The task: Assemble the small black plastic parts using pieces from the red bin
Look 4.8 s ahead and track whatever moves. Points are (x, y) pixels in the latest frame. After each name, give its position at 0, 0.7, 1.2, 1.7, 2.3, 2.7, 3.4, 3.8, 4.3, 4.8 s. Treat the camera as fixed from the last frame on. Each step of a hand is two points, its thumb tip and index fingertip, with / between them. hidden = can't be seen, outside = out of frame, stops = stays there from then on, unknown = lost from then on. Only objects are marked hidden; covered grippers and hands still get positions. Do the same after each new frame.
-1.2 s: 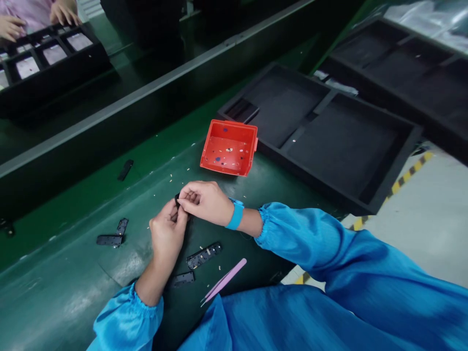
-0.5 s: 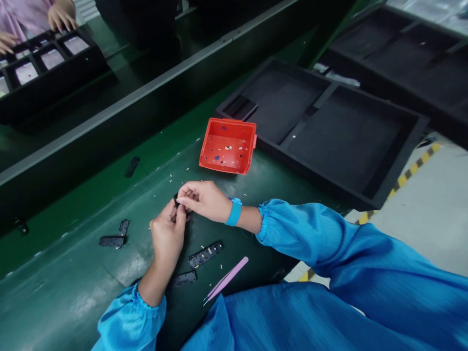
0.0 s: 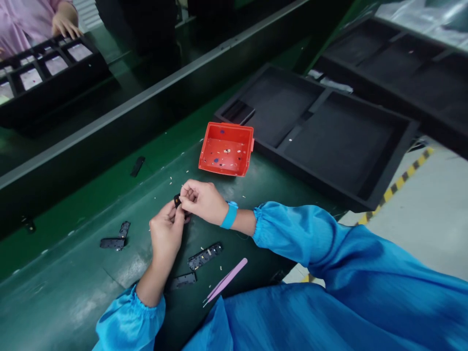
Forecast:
black plastic part: (178, 202) (179, 202) (179, 202) (179, 201) (179, 202) (193, 210) (199, 262) (205, 256) stops
black plastic part: (137, 166) (137, 166) (137, 166) (137, 166) (137, 166) (161, 155) (164, 194) (169, 198) (170, 205) (172, 204)
left hand: (184, 205)/(184, 198) (185, 205)/(185, 197) (185, 205)/(186, 198) (186, 205)/(187, 198) (180, 204)/(179, 198) (164, 165)/(161, 158) (162, 186)/(156, 180) (173, 202)/(169, 198) (185, 207)/(186, 210) (185, 205)/(187, 204)
right hand: (183, 199)/(184, 198) (179, 201)/(177, 198) (176, 202)/(177, 198) (176, 202)/(179, 199) (178, 212)/(181, 202) (200, 213)/(200, 214) (194, 254)/(193, 239) (177, 200)/(179, 192) (173, 207)/(171, 202) (177, 202)/(171, 195)

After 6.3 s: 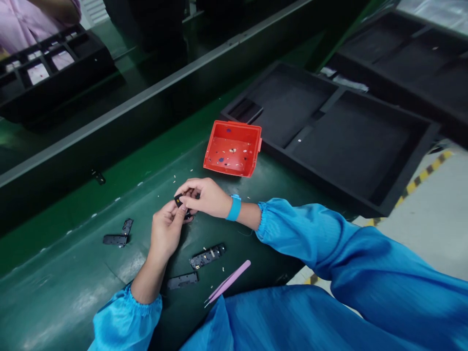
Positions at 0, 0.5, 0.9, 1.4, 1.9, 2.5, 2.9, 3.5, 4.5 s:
black plastic part: (181, 202) (181, 202) (181, 201) (182, 202) (187, 233) (204, 262) (211, 256) stops
black plastic part: (98, 176) (98, 176) (98, 176) (98, 176) (98, 176) (98, 176) (112, 162) (186, 199) (184, 197)
right hand: (181, 201)/(176, 199) (179, 202)/(177, 199) (176, 202)/(178, 199) (180, 207)/(180, 201) (198, 240)/(198, 238) (215, 269)/(209, 254) (177, 222)/(186, 219) (180, 197)/(181, 196) (186, 196)/(179, 192)

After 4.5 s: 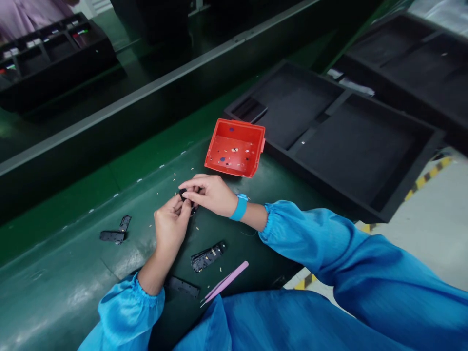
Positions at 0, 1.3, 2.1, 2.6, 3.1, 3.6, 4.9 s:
black plastic part: (184, 196) (186, 195) (187, 196) (182, 200) (180, 193) (181, 192) (198, 268)
left hand: (191, 199)/(192, 193) (190, 200)/(192, 194) (189, 204)/(193, 195) (189, 202)/(189, 187) (186, 200)/(179, 188) (181, 199)/(177, 191) (154, 170)/(150, 169)
right hand: (185, 194)/(178, 190) (182, 196)/(184, 193) (184, 199)/(187, 195) (185, 196)/(186, 197) (185, 195)/(182, 185) (186, 194)/(175, 184) (209, 276)/(209, 273)

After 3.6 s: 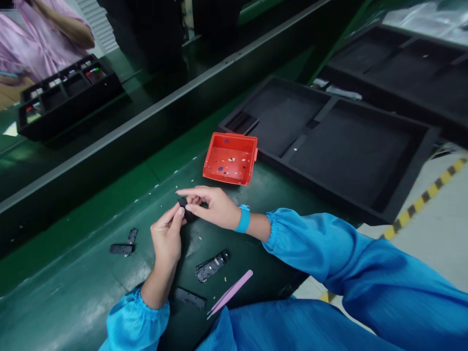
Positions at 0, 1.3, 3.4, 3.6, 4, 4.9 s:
black plastic part: (184, 204) (203, 276) hidden (214, 268) stops
black plastic part: hidden (150, 184) (191, 219) (198, 226) (184, 216) (184, 216)
left hand: (184, 210)/(181, 203) (159, 185)/(155, 184) (196, 228)/(194, 208) (196, 229)/(200, 222) (194, 219)/(196, 214) (191, 218)/(194, 210)
right hand: (189, 206)/(178, 197) (214, 286)/(215, 283) unknown

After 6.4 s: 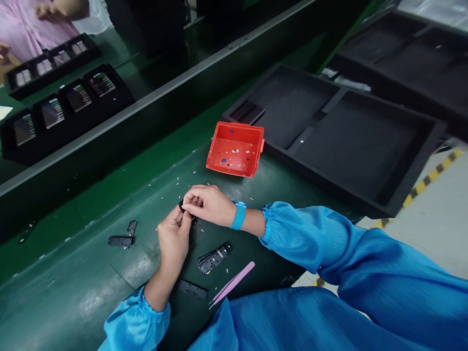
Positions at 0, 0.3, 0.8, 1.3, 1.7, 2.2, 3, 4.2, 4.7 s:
black plastic part: (184, 207) (185, 207) (185, 206) (185, 206) (186, 207) (185, 231) (214, 248) (264, 99) (260, 101)
black plastic part: hidden hidden hidden hidden hidden hidden (216, 253) (263, 101) hidden
left hand: (190, 209)/(193, 207) (191, 210)/(194, 206) (191, 209)/(193, 201) (192, 208)/(194, 200) (192, 210)/(194, 202) (188, 227)/(184, 224) (209, 262)/(212, 246) (176, 224)/(189, 210) (145, 157)/(150, 159)
right hand: (185, 205)/(186, 208) (188, 207)/(189, 208) (186, 204)/(182, 203) (184, 205)/(183, 203) (184, 206)/(185, 204) (194, 234)/(199, 233) (220, 258)/(209, 240) (257, 94)/(265, 103) (241, 190)/(227, 180)

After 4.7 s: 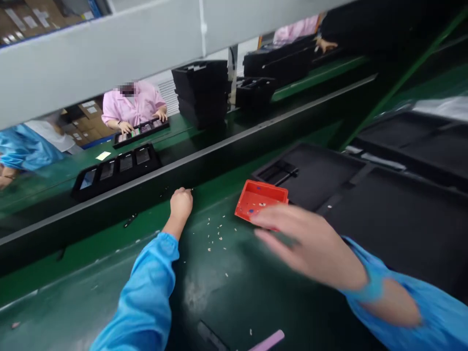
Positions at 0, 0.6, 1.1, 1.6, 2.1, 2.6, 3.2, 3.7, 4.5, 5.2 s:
black plastic part: (189, 191) (183, 239) stops
black plastic part: hidden hidden (211, 234) (220, 241) (220, 242) (220, 241) (220, 241) (220, 242) (222, 242) (221, 301)
black plastic part: (131, 219) (131, 219) (131, 219) (131, 219) (131, 219) (131, 219) (131, 219) (131, 219) (131, 219) (175, 195)
left hand: (189, 194)/(191, 195) (173, 186)/(171, 185) (207, 233)/(205, 229) (225, 249)/(225, 245) (226, 247)/(225, 241) (225, 247)/(225, 241) (224, 244)/(221, 238) (224, 245)/(223, 241) (224, 250)/(226, 242) (175, 200)/(176, 195)
right hand: (266, 235)/(255, 225) (237, 297)/(230, 301) (218, 244)/(216, 235) (218, 244)/(219, 239) (223, 243)/(217, 240) (223, 243)/(216, 239) (231, 233)/(221, 229) (221, 241)/(218, 238) (221, 246)/(222, 239) (229, 297)/(233, 300)

